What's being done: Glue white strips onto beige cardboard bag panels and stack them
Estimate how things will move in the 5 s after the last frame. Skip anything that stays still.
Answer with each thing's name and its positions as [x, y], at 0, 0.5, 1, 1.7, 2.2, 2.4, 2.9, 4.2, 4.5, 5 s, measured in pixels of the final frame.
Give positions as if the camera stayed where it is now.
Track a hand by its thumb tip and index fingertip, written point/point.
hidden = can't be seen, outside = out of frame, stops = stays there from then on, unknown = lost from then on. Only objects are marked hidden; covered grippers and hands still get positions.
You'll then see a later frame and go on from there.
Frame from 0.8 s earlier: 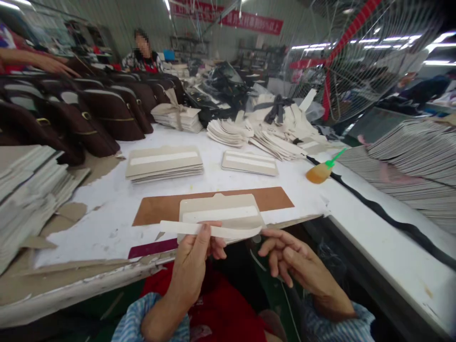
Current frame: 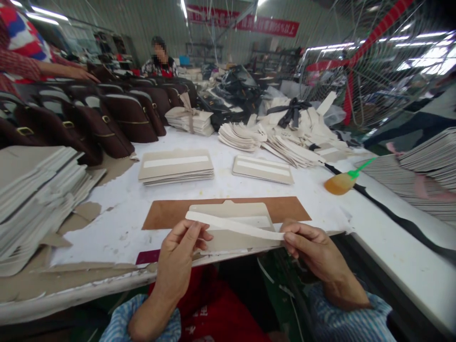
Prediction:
long white strip: [235, 226] [233, 231] [230, 211] [229, 211] [231, 212] [230, 213] [229, 210] stops
left hand: [200, 221]/[203, 228] [198, 222]/[198, 226] [192, 214]/[192, 223] [191, 215]/[191, 223] [189, 217]/[189, 220] [189, 217]/[189, 219] [189, 214]/[191, 212] [188, 213]/[188, 215] [187, 216]/[186, 216] [185, 208]/[187, 204]
right hand: [286, 233]/[283, 241] [280, 227]/[281, 237] [264, 205]/[268, 210] [260, 206]/[264, 211] [261, 209]/[264, 212] [263, 209]/[266, 212] [262, 207]/[264, 210] [261, 205]/[264, 209] [262, 204]/[263, 210] [285, 188]/[283, 197]

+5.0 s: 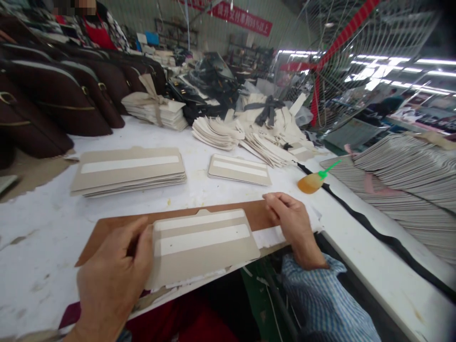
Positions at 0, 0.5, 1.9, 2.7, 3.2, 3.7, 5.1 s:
long white strip: [203, 219] [196, 224] [197, 222] [200, 230] [199, 236] [199, 243] [241, 160]
beige cardboard panel: [204, 244] [204, 244] [204, 244] [204, 244] [203, 251] [204, 259] [239, 169]
left hand: [145, 230]/[148, 221] [208, 251]/[197, 231] [213, 250]/[195, 227] [177, 259]/[160, 233] [159, 250]/[139, 224] [158, 252]/[138, 227] [210, 226]/[199, 206]
right hand: [264, 195]/[261, 203] [218, 230]/[214, 225] [215, 232]/[212, 221] [241, 236]/[240, 218] [237, 224]/[243, 202] [247, 220]/[250, 205] [258, 155]/[259, 156]

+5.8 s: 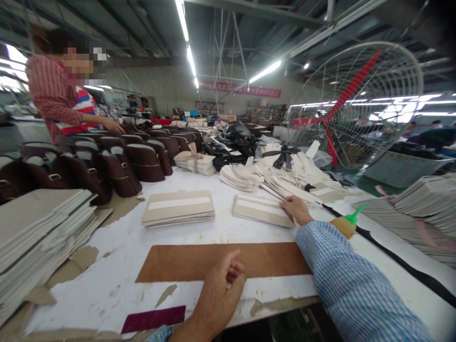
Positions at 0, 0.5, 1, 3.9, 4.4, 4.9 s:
beige cardboard panel: [180, 204] [180, 204] [182, 208] [218, 205] [229, 280] [227, 283]
right hand: [281, 200]/[284, 196] [199, 215]/[196, 209] [197, 221]/[194, 216] [240, 215]/[234, 207] [254, 308]/[244, 299] [258, 304]/[250, 290]

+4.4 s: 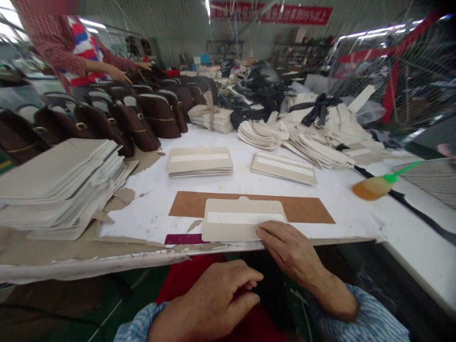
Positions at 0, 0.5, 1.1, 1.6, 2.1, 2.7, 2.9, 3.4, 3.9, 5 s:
glue bottle with green nozzle: [373, 188] [373, 188] [373, 188] [373, 188] [365, 178] [326, 200] [326, 207] [332, 213] [324, 211] [278, 189]
left hand: [253, 297]/[263, 285] [240, 238]/[245, 228] [243, 234]/[243, 224] [242, 233]/[243, 219] [241, 231]/[242, 219] [241, 232]/[241, 219] [243, 232]/[243, 221] [244, 232]/[243, 222] [241, 230]/[243, 225] [239, 232]/[242, 230]
right hand: [266, 240]/[257, 233] [270, 237]/[264, 228] [371, 216]/[371, 209] unknown

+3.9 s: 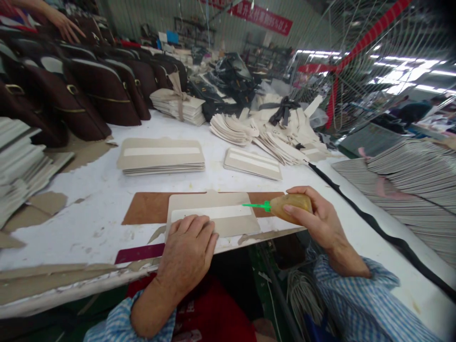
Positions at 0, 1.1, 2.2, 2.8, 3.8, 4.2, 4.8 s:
glue bottle with green nozzle: [291, 207] [251, 189] [198, 180] [187, 174] [187, 171] [201, 174] [214, 173]
right hand: [283, 205]/[287, 196] [244, 188]/[250, 181] [196, 183]/[201, 177] [186, 177]/[188, 169] [187, 173]/[189, 167] [199, 172]/[201, 168] [210, 172]/[213, 167]

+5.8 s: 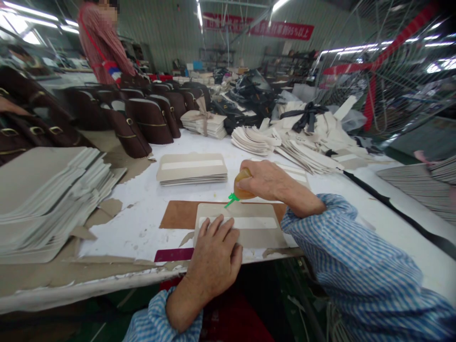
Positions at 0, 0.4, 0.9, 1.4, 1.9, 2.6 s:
glue bottle with green nozzle: [245, 184] [249, 185] [263, 186] [280, 188] [303, 191] [294, 189]
right hand: [241, 183]/[242, 178] [246, 183]/[246, 179] [259, 182]/[261, 182] [278, 186]/[278, 185] [297, 189]/[301, 189] [288, 187]/[290, 187]

